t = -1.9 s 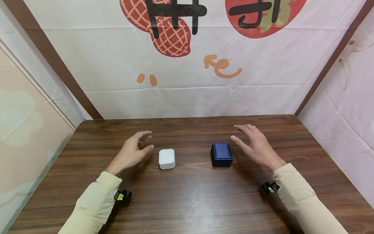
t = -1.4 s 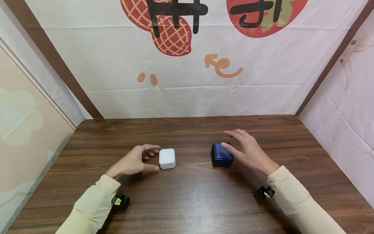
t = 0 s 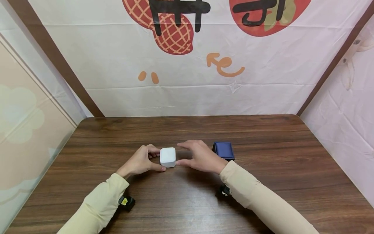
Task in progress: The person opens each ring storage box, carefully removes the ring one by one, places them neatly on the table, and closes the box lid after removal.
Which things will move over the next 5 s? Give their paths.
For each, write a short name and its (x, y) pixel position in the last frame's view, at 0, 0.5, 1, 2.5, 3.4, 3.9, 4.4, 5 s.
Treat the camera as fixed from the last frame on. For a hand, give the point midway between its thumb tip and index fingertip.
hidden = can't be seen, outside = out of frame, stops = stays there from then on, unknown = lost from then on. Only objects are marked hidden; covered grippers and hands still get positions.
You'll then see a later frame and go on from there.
right hand: (169, 154) (164, 156) (163, 158) (164, 147) (168, 151) (164, 158) stops

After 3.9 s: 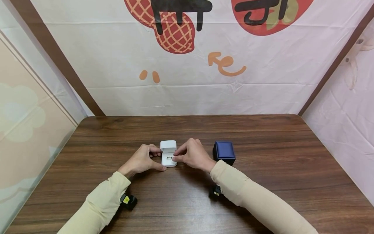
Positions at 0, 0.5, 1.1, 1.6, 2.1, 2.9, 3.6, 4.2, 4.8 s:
thin gold ring: (169, 158) (169, 158) (169, 158) (169, 157) (169, 156) (168, 167) (168, 176) stops
right hand: (165, 157) (163, 158) (163, 158) (163, 157) (164, 157) (162, 169) (162, 178) stops

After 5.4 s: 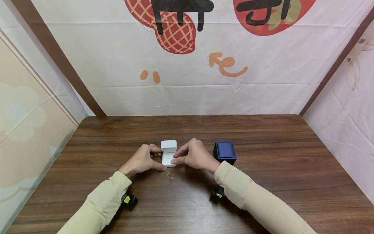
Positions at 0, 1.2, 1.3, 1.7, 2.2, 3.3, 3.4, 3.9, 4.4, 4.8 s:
left hand: (159, 161) (159, 162) (159, 162) (159, 162) (159, 163) (159, 161) (159, 162) (159, 161) (158, 159) (162, 152)
right hand: (165, 160) (165, 148) (165, 148) (165, 148) (165, 152) (165, 159) (166, 158) (175, 152) (203, 144) (224, 143)

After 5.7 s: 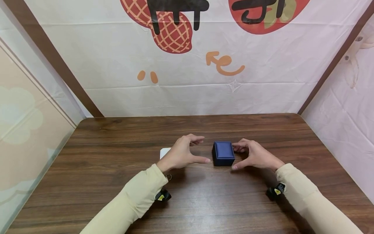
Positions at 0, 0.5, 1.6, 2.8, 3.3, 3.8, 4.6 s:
left hand: (199, 149) (207, 150) (210, 150) (211, 146) (210, 141) (211, 138) (210, 137)

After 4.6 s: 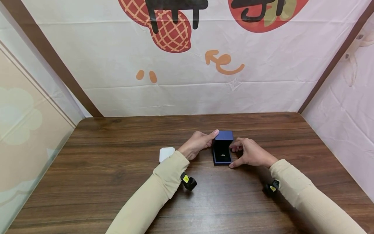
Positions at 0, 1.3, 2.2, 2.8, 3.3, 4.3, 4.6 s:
gold ring: (223, 155) (223, 155) (224, 155) (224, 154) (227, 160) (228, 181) (228, 182)
left hand: (210, 136) (211, 152) (216, 154) (216, 154) (219, 159) (220, 179) (219, 178)

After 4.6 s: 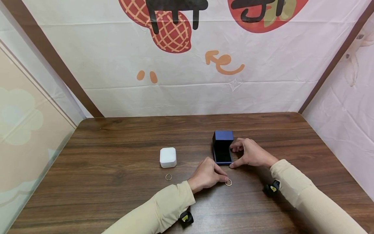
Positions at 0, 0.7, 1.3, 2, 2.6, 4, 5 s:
left hand: (220, 178) (210, 150) (210, 134) (208, 136) (210, 142) (210, 153) (209, 153)

